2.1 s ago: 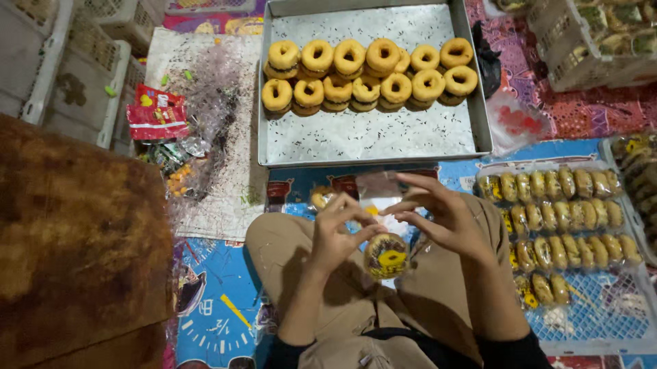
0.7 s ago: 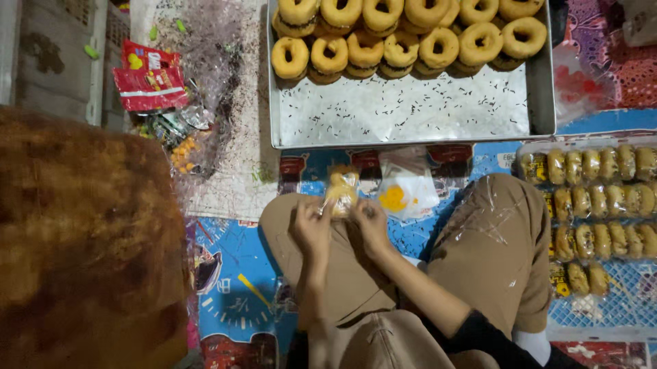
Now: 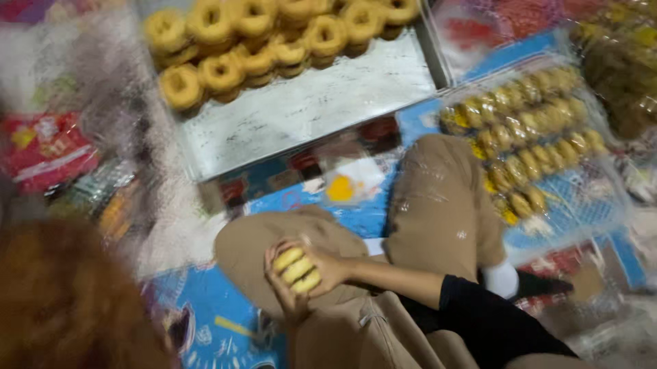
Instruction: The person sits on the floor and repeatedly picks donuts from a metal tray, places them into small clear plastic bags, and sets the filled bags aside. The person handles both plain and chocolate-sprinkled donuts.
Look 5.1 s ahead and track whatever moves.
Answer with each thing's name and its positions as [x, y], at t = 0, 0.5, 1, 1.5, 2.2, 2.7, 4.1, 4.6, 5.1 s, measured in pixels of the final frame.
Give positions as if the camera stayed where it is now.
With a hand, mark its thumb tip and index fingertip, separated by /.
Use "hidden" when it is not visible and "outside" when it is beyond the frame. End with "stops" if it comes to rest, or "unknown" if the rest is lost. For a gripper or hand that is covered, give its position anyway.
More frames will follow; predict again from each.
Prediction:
bagged sprinkled donut: [305, 282] [580, 191] [576, 196] [573, 201] stops
bagged donut: [297, 270] [594, 184] [576, 194] [559, 204] stops
chocolate-sprinkled donut: [288, 4] [288, 4] [288, 4] [288, 4] [288, 4] [278, 17] [357, 286] [309, 260] [258, 247]
small clear bag with yellow logo: hidden hidden hidden [327, 192] [342, 155] [213, 197] [356, 283] [309, 264] [257, 246]
left hand: [335, 273]/[287, 225] [370, 239]/[354, 205] [325, 238]/[318, 223] [331, 198]/[316, 188] [323, 207]/[313, 173] [190, 207]/[202, 193] [336, 251]/[324, 245] [294, 311]/[288, 311] [225, 253]/[229, 252]
right hand: [305, 297]/[284, 263] [568, 189]/[619, 173] [529, 175]/[566, 165] [340, 178]/[344, 173] [337, 210]/[327, 173] [280, 54]/[284, 4] [357, 248]/[343, 213] [356, 208]/[350, 203] [271, 226]/[275, 222]

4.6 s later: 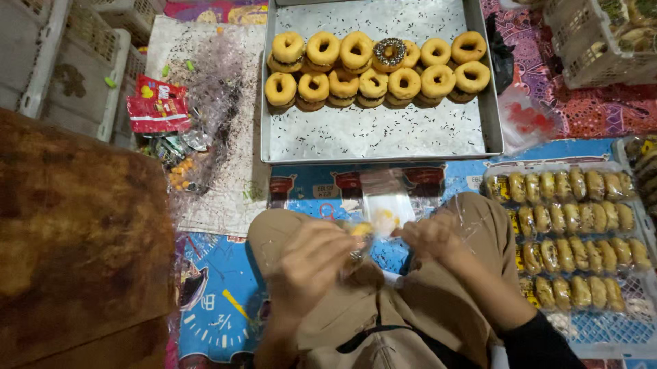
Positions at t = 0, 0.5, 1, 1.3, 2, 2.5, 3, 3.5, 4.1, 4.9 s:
chocolate-sprinkled donut: [358, 234] [309, 223] [310, 222] [321, 231] [342, 200] stops
chocolate-sprinkled donut: [389, 52] [389, 52] [389, 52] [389, 52] [389, 52] [389, 52] [389, 52] [368, 166] [331, 186] [398, 243]
small clear bag with yellow logo: [358, 236] [309, 221] [310, 220] [322, 236] [342, 200] stops
small clear bag with yellow logo: hidden hidden hidden hidden [389, 233] [409, 197] [288, 174] [311, 168] [329, 185] [396, 244]
left hand: [347, 247]/[347, 240] [289, 210]/[291, 212] [290, 215]/[290, 219] [309, 232]/[304, 238] [394, 209]/[392, 213] [432, 225]/[436, 218] [270, 164]/[278, 159] [287, 164]/[298, 153] [349, 196]/[348, 160] [393, 245]/[389, 240]
right hand: [407, 214]/[403, 207] [325, 212]/[328, 211] [330, 218]/[328, 223] [361, 232]/[363, 234] [398, 228]/[391, 222] [409, 222]/[406, 203] [386, 102]/[411, 67] [369, 183]/[407, 129] [381, 210]/[401, 177] [399, 251]/[396, 247]

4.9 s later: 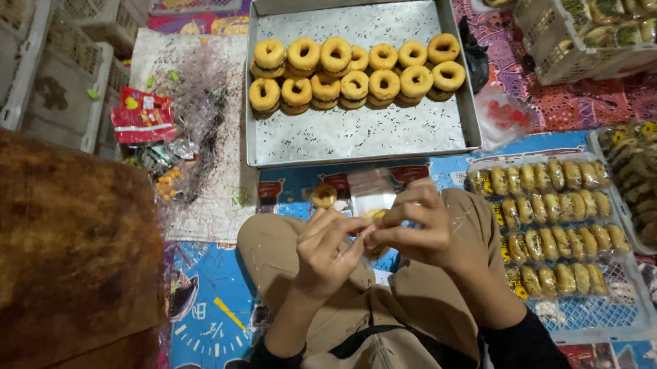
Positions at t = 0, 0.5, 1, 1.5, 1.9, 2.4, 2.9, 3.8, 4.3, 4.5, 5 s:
chocolate-sprinkled donut: [376, 228] [328, 236] [316, 225] [318, 219] [316, 229] [301, 237] [326, 195] stops
chocolate-sprinkled donut: [336, 53] [336, 53] [336, 53] [336, 53] [336, 53] [336, 53] [336, 53] [334, 49] [346, 191] [336, 202] [345, 215]
small clear bag with yellow logo: [376, 231] [327, 240] [318, 225] [319, 216] [317, 228] [301, 236] [326, 195] stops
small clear bag with yellow logo: hidden hidden hidden hidden hidden hidden hidden [281, 197] [301, 190] [325, 202] [345, 215]
left hand: [370, 229]/[365, 223] [329, 237]/[323, 233] [316, 241]/[316, 230] [326, 229]/[324, 223] [311, 234]/[307, 228] [289, 235]/[282, 236] [319, 193]/[307, 190] [261, 194]/[267, 189] [283, 185]/[292, 173] [306, 200]/[311, 176] [350, 223]/[341, 193]
right hand: [378, 236]/[374, 231] [345, 243]/[338, 235] [369, 211]/[367, 208] [338, 232]/[333, 221] [384, 201]/[383, 181] [326, 233]/[323, 231] [377, 207]/[381, 204] [333, 73]/[335, 37] [350, 210]/[381, 159] [349, 229]/[370, 179] [376, 226]/[399, 199]

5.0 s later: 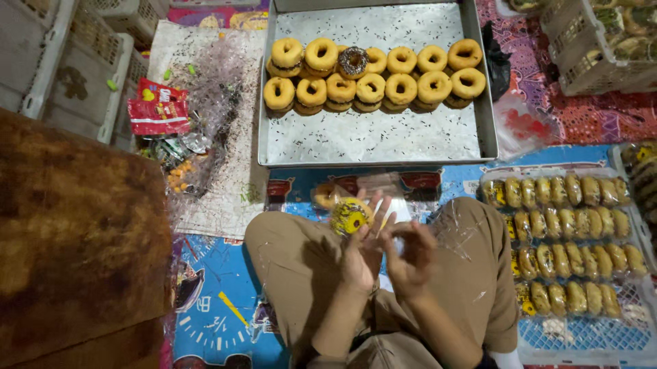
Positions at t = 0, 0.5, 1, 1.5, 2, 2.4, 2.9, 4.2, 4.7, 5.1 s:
chocolate-sprinkled donut: hidden hidden hidden hidden hidden [314, 235] [526, 227] hidden hidden hidden
chocolate-sprinkled donut: [327, 195] [327, 195] [327, 195] [327, 195] [320, 221] [313, 245] [516, 236] hidden hidden hidden
chocolate-sprinkled donut: [351, 216] [393, 230] [322, 252] [322, 246] [326, 196] [315, 246] [517, 239] hidden hidden hidden
small clear bag with yellow logo: [351, 216] [390, 228] [322, 249] [323, 250] hidden hidden hidden hidden hidden hidden
small clear bag with yellow logo: hidden hidden hidden hidden hidden hidden hidden hidden [381, 218] [286, 181]
left hand: [357, 224]/[349, 193] [383, 256]/[382, 247] [311, 214]/[318, 210] [309, 250]/[304, 254] [330, 187]/[320, 194] [325, 268]/[290, 220] [406, 283]/[387, 215] [352, 256]/[345, 229] [427, 230]/[430, 216] [263, 184]/[269, 176]
right hand: [383, 229]/[407, 203] [411, 246]/[406, 228] [393, 230]/[386, 209] [338, 257]/[338, 261] [332, 196]/[349, 196] [318, 276]/[313, 226] [495, 257]/[528, 221] [386, 218]/[391, 211] [420, 234]/[414, 224] [350, 115]/[360, 95]

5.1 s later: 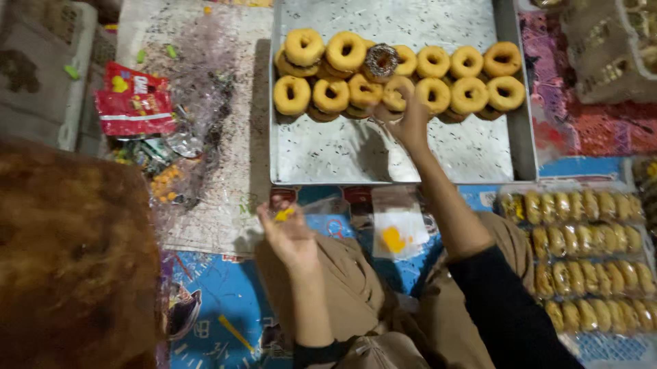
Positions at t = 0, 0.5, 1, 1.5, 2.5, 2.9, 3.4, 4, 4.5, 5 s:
chocolate-sprinkled donut: [381, 60] [368, 218] [335, 237] [434, 320] [321, 287] [330, 254] [339, 220] stops
chocolate-sprinkled donut: [346, 50] [346, 50] [346, 50] [346, 50] [346, 50] [346, 50] [346, 50] [346, 50] [361, 163] [332, 268]
small clear bag with yellow logo: [288, 212] [286, 219] [330, 241] [445, 335] [322, 288] [330, 254] [339, 220] stops
small clear bag with yellow logo: hidden hidden hidden hidden hidden hidden [412, 236] [223, 251] [263, 206] [315, 255]
left hand: [259, 212]/[265, 200] [258, 216]/[270, 196] [333, 248]/[324, 216] [404, 335]/[406, 330] [313, 293]/[307, 301] [353, 214]/[341, 210] [409, 235]/[415, 228] [210, 249]/[208, 245] [238, 209]/[253, 197] [311, 257]/[303, 213]
right hand: [361, 127]/[375, 104] [360, 242]/[412, 160] [363, 279]/[388, 243] [445, 333]/[431, 320] [347, 273]/[352, 284] [375, 234]/[381, 222] [409, 246]/[403, 234] [378, 82]/[386, 56] [355, 183]/[384, 116] [352, 286]/[376, 231]

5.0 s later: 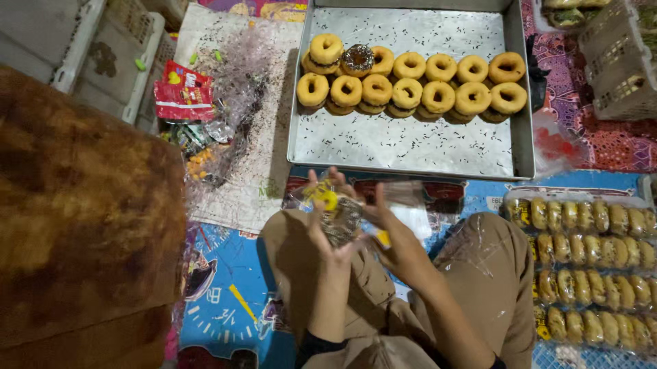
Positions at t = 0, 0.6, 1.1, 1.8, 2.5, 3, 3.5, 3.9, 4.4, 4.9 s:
chocolate-sprinkled donut: [341, 217] [377, 232] [418, 248] [323, 252] [352, 201] stops
chocolate-sprinkled donut: [357, 58] [357, 58] [357, 58] [357, 58] [357, 58] [357, 58] [346, 183] [338, 199] [371, 236] [417, 287]
small clear bag with yellow logo: [326, 198] [370, 222] [419, 249] [323, 252] [352, 201] stops
small clear bag with yellow logo: hidden hidden hidden hidden [394, 233] [288, 179] [292, 179] [333, 196] [367, 231] [413, 279]
left hand: [323, 203]/[320, 172] [372, 229]/[372, 214] [417, 259]/[414, 252] [317, 248]/[307, 257] [400, 216]/[391, 219] [270, 174]/[283, 169] [273, 179]/[286, 173] [334, 203]/[332, 167] [362, 236]/[368, 217] [417, 288]/[415, 282]
right hand: [357, 237]/[379, 182] [407, 256]/[402, 215] [427, 267]/[429, 254] [344, 250]/[348, 241] [403, 237]/[397, 234] [343, 113]/[364, 84] [343, 192]/[388, 127] [364, 215]/[388, 173] [403, 268]/[396, 233] [425, 283]/[428, 276]

